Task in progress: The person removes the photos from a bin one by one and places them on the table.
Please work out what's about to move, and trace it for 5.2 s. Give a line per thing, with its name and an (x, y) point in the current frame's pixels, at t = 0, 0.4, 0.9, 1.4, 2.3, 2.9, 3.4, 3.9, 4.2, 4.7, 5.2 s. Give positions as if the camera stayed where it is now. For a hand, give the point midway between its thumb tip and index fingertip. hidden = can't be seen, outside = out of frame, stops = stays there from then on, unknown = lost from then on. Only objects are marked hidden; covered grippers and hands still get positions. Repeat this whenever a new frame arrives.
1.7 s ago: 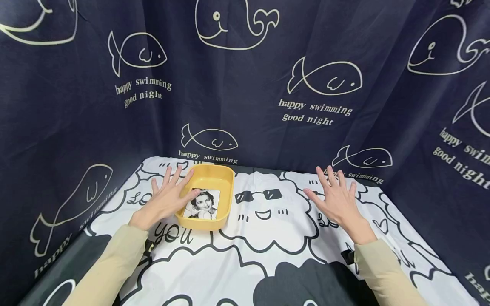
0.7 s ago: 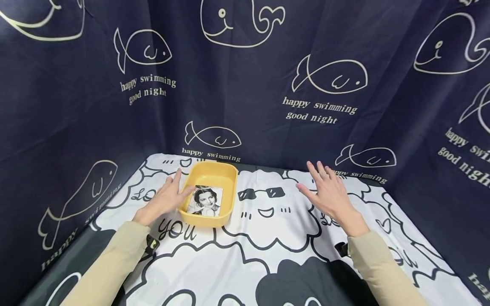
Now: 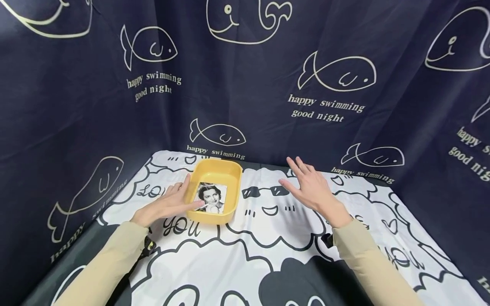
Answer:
black-and-white close-up portrait photo: (210, 198) (210, 198) (210, 198) (210, 198) (210, 198) (211, 199) (211, 198) (212, 194) (213, 190) (238, 171) (272, 196)
right hand: (289, 170) (265, 167) (225, 169) (218, 180) (221, 186) (221, 189) (221, 189) (221, 181) (224, 171) (249, 156) (281, 178)

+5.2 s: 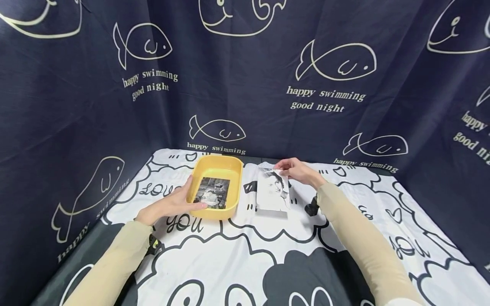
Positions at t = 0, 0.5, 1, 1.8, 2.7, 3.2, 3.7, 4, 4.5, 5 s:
black-and-white close-up portrait photo: (273, 190) (280, 196) stops
dark black-and-white scene photo: (212, 193) (212, 193) (212, 193) (212, 193) (212, 193) (212, 193) (211, 192) (210, 191) (212, 186) (223, 169)
right hand: (282, 172) (289, 182) (288, 183) (227, 168) (223, 180) (224, 183) (223, 183) (221, 180) (221, 171) (235, 154)

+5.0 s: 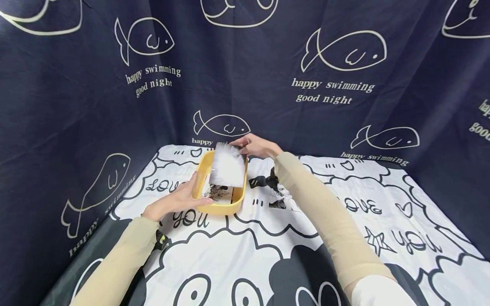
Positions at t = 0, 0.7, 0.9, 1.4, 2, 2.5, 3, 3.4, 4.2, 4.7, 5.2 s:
dark black-and-white scene photo: (227, 165) (286, 178) (302, 184) (319, 195) stops
right hand: (239, 149) (294, 161) (309, 168) (326, 179) (326, 182) (326, 183) (295, 165) (258, 154) (227, 171) (227, 174) (229, 177)

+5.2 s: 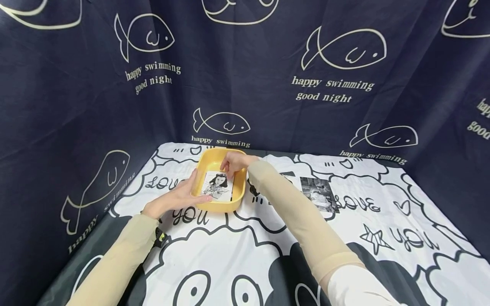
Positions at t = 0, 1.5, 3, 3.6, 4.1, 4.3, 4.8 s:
black-and-white photo of long-haired woman: (217, 186) (216, 183) (277, 169) (328, 183) (351, 195) stops
right hand: (229, 175) (225, 169) (286, 151) (336, 166) (358, 177) stops

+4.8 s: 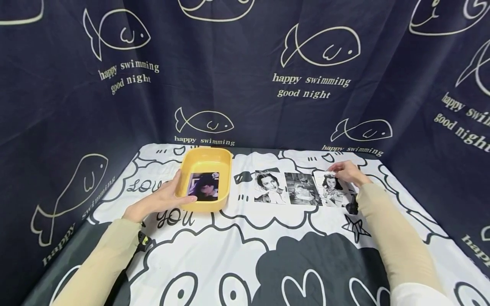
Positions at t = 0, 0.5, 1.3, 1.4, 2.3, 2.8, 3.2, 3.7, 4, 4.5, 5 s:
right hand: (339, 174) (339, 176) (290, 146) (281, 144) (214, 159) (208, 168) (209, 171) (211, 173) stops

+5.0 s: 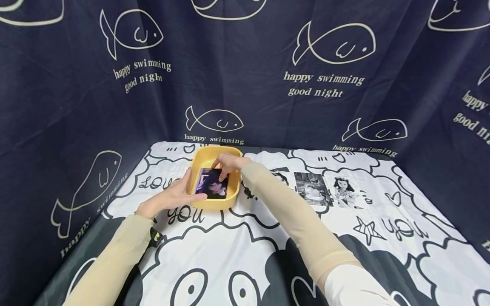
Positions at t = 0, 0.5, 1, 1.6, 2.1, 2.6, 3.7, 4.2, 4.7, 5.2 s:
dark purple portrait photo: (212, 184) (213, 181) (215, 169) (250, 155) (303, 166) (353, 177) (385, 194) (382, 195) (379, 194) hidden
right hand: (219, 175) (219, 167) (225, 153) (260, 141) (310, 151) (359, 162) (388, 176) (383, 180) unknown

